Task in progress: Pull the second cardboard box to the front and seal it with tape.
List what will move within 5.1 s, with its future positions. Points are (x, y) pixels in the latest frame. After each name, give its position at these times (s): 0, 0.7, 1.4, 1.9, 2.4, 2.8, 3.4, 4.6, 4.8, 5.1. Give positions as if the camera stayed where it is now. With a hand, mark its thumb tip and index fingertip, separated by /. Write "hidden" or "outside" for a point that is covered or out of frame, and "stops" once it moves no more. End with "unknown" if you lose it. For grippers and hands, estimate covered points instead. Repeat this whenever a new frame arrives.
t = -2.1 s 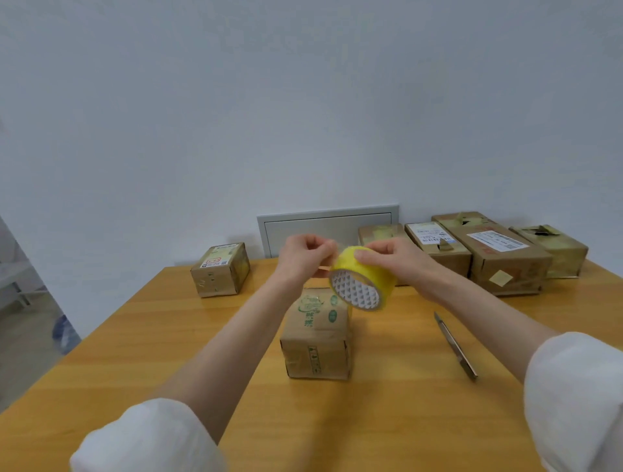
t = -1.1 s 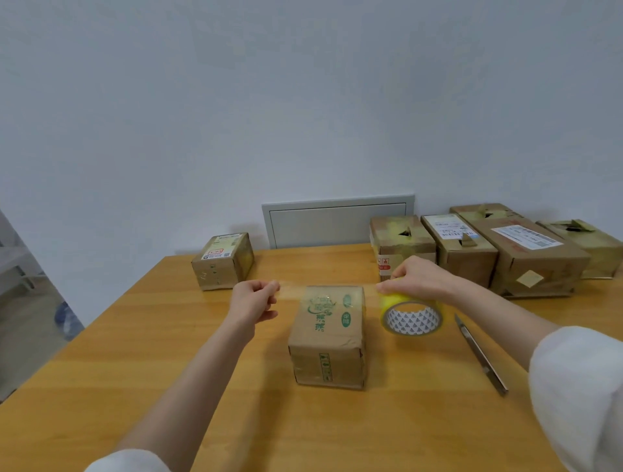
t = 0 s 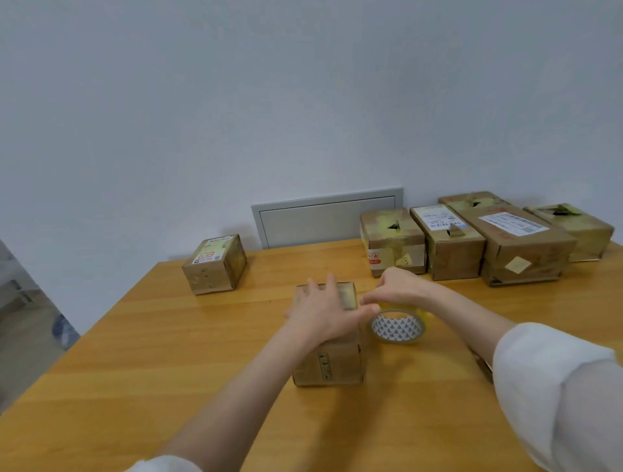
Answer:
small cardboard box with green print and shipping label: (328, 336) (296, 326) (296, 326) (296, 334) (311, 316) (322, 319) (317, 321) (325, 336) (328, 309) (326, 319)
yellow tape roll: (398, 320) (338, 271) (376, 321) (354, 322) (359, 283) (378, 287) (415, 327) (389, 327) (374, 269) (362, 276)
left hand: (375, 310)/(330, 272) (292, 291)/(290, 305) (286, 296)/(287, 312) (316, 321)/(320, 279) (316, 304)/(292, 275) (313, 309)/(307, 294) (305, 310)/(304, 299) (346, 326)/(317, 281) (331, 289)/(314, 275) (319, 297)/(320, 291)
right hand: (357, 299)/(381, 302) (320, 238)/(330, 255) (339, 294)/(359, 306) (325, 299)/(339, 307) (350, 262)/(355, 278) (348, 254)/(366, 276) (372, 302)/(394, 319) (344, 316)/(368, 319) (361, 243)/(363, 257) (343, 247)/(352, 260)

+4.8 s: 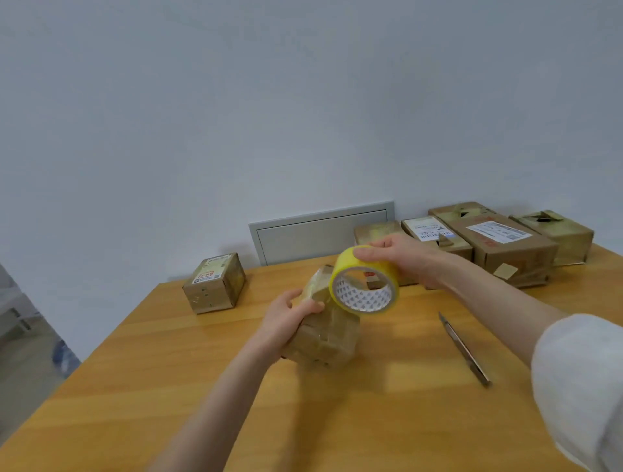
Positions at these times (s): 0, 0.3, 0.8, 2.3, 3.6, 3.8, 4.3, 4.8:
small cardboard box with green print and shipping label: (323, 321) (322, 331) (320, 328) (317, 335) (313, 332) (312, 333) stops
yellow tape roll: (364, 280) (354, 287) (391, 316) (375, 339) (388, 314) (387, 327) (374, 334) (371, 335)
left hand: (325, 302)/(309, 289) (314, 310)/(316, 304) (308, 310)/(308, 306) (338, 329)/(312, 285) (292, 321)/(292, 314) (291, 322)/(292, 315) (325, 323)/(297, 284) (336, 332)/(335, 300)
right hand: (349, 256)/(355, 270) (334, 261)/(345, 273) (352, 288)/(368, 297) (331, 317)/(353, 312) (354, 289)/(386, 295) (352, 302)/(385, 305) (338, 309)/(351, 312) (338, 307)/(350, 299)

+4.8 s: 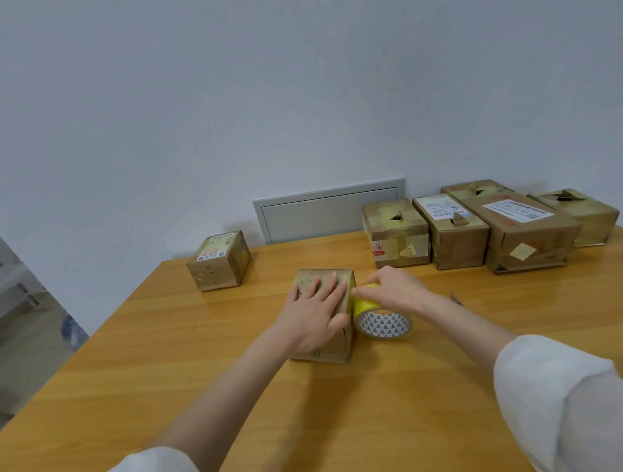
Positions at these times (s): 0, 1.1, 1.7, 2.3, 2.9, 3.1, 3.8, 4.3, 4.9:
small cardboard box with green print and shipping label: (323, 316) (325, 317) (325, 313) (322, 312) (322, 316) (320, 315) (321, 316) (320, 312) (312, 297)
yellow tape roll: (382, 314) (348, 266) (412, 296) (394, 325) (382, 323) (382, 323) (383, 322) (377, 321) (362, 287)
left hand: (346, 311)/(345, 279) (313, 297)/(315, 286) (302, 301)/(312, 301) (314, 297)/(294, 268) (335, 313)/(337, 273) (339, 314)/(337, 274) (339, 311)/(310, 270) (333, 304)/(304, 273) (318, 285)/(290, 263)
right hand: (349, 286)/(360, 278) (331, 230)/(349, 252) (368, 273)/(395, 282) (345, 302)/(372, 297) (335, 297)/(362, 293) (335, 297)/(362, 295) (340, 298)/(368, 297) (367, 301)/(376, 312) (361, 271)/(371, 285)

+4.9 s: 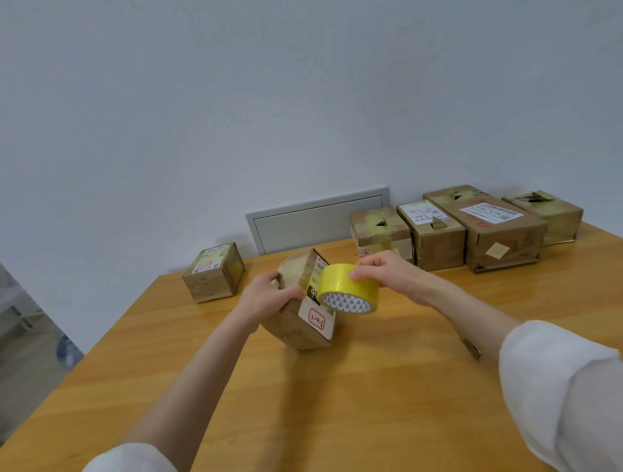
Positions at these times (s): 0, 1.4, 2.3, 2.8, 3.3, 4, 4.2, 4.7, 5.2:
small cardboard box with green print and shipping label: (302, 302) (304, 312) (311, 322) (310, 315) (307, 310) (313, 310) (312, 309) (316, 301) (320, 301)
yellow tape roll: (348, 289) (378, 308) (370, 312) (362, 297) (348, 283) (372, 295) (372, 294) (367, 282) (394, 303)
left hand: (306, 290)/(280, 271) (279, 307)/(283, 312) (335, 319)/(324, 275) (325, 304)/(305, 291) (305, 299)/(283, 280) (312, 304)/(291, 279) (311, 304)/(291, 280) (311, 295)/(296, 278) (311, 297)/(299, 279)
right hand: (345, 274)/(356, 287) (341, 294)/(356, 285) (332, 300)/(343, 291) (349, 282)/(366, 293) (336, 270)/(358, 280) (348, 269)/(367, 282) (346, 270)/(367, 284) (340, 262)/(360, 272) (357, 282)/(390, 288)

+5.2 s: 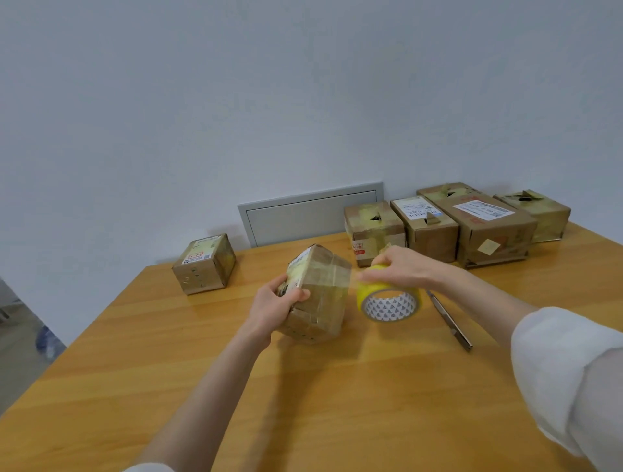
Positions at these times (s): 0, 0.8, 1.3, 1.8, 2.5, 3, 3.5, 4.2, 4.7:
small cardboard box with green print and shipping label: (314, 294) (298, 298) (289, 306) (289, 307) (303, 299) (291, 295) (289, 294) (303, 298) (303, 309)
yellow tape roll: (388, 296) (355, 292) (339, 291) (339, 292) (342, 274) (348, 294) (350, 288) (374, 294) (363, 300)
left hand: (306, 289)/(293, 271) (284, 292)/(283, 285) (308, 300)/(295, 265) (315, 296)/(289, 262) (308, 286)/(288, 257) (282, 287)/(270, 263) (279, 288)/(271, 264) (282, 292)/(285, 284) (313, 284)/(293, 247)
right hand: (352, 275)/(385, 281) (318, 283)/(337, 265) (324, 274)/(331, 272) (323, 277)/(333, 286) (334, 263)/(351, 274) (338, 274)/(353, 289) (328, 271)/(342, 282) (335, 283)/(348, 264) (323, 287)/(341, 273)

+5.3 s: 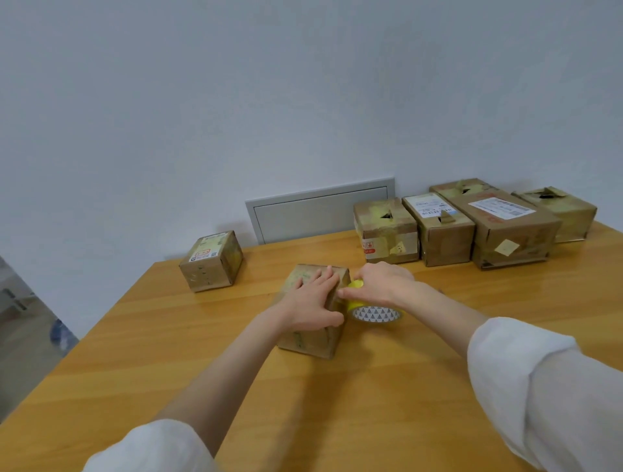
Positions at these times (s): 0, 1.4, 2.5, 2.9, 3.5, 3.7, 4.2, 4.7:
small cardboard box with green print and shipping label: (314, 311) (320, 300) (303, 311) (299, 313) (318, 294) (317, 295) stops
yellow tape roll: (374, 302) (394, 279) (376, 305) (367, 302) (367, 273) (365, 272) (398, 295) (388, 308)
left hand: (340, 316)/(335, 267) (315, 284)/(311, 273) (332, 304)/(305, 262) (325, 300)/(318, 266) (317, 288)/(296, 261) (312, 290)/(297, 264) (303, 293)/(289, 268) (299, 294)/(288, 268)
right hand: (332, 288)/(354, 285) (360, 255)/(379, 272) (328, 297)/(351, 278) (325, 296)/(345, 278) (352, 253)/(360, 266) (343, 252)/(360, 265) (353, 277)/(368, 277) (343, 290)/(362, 271)

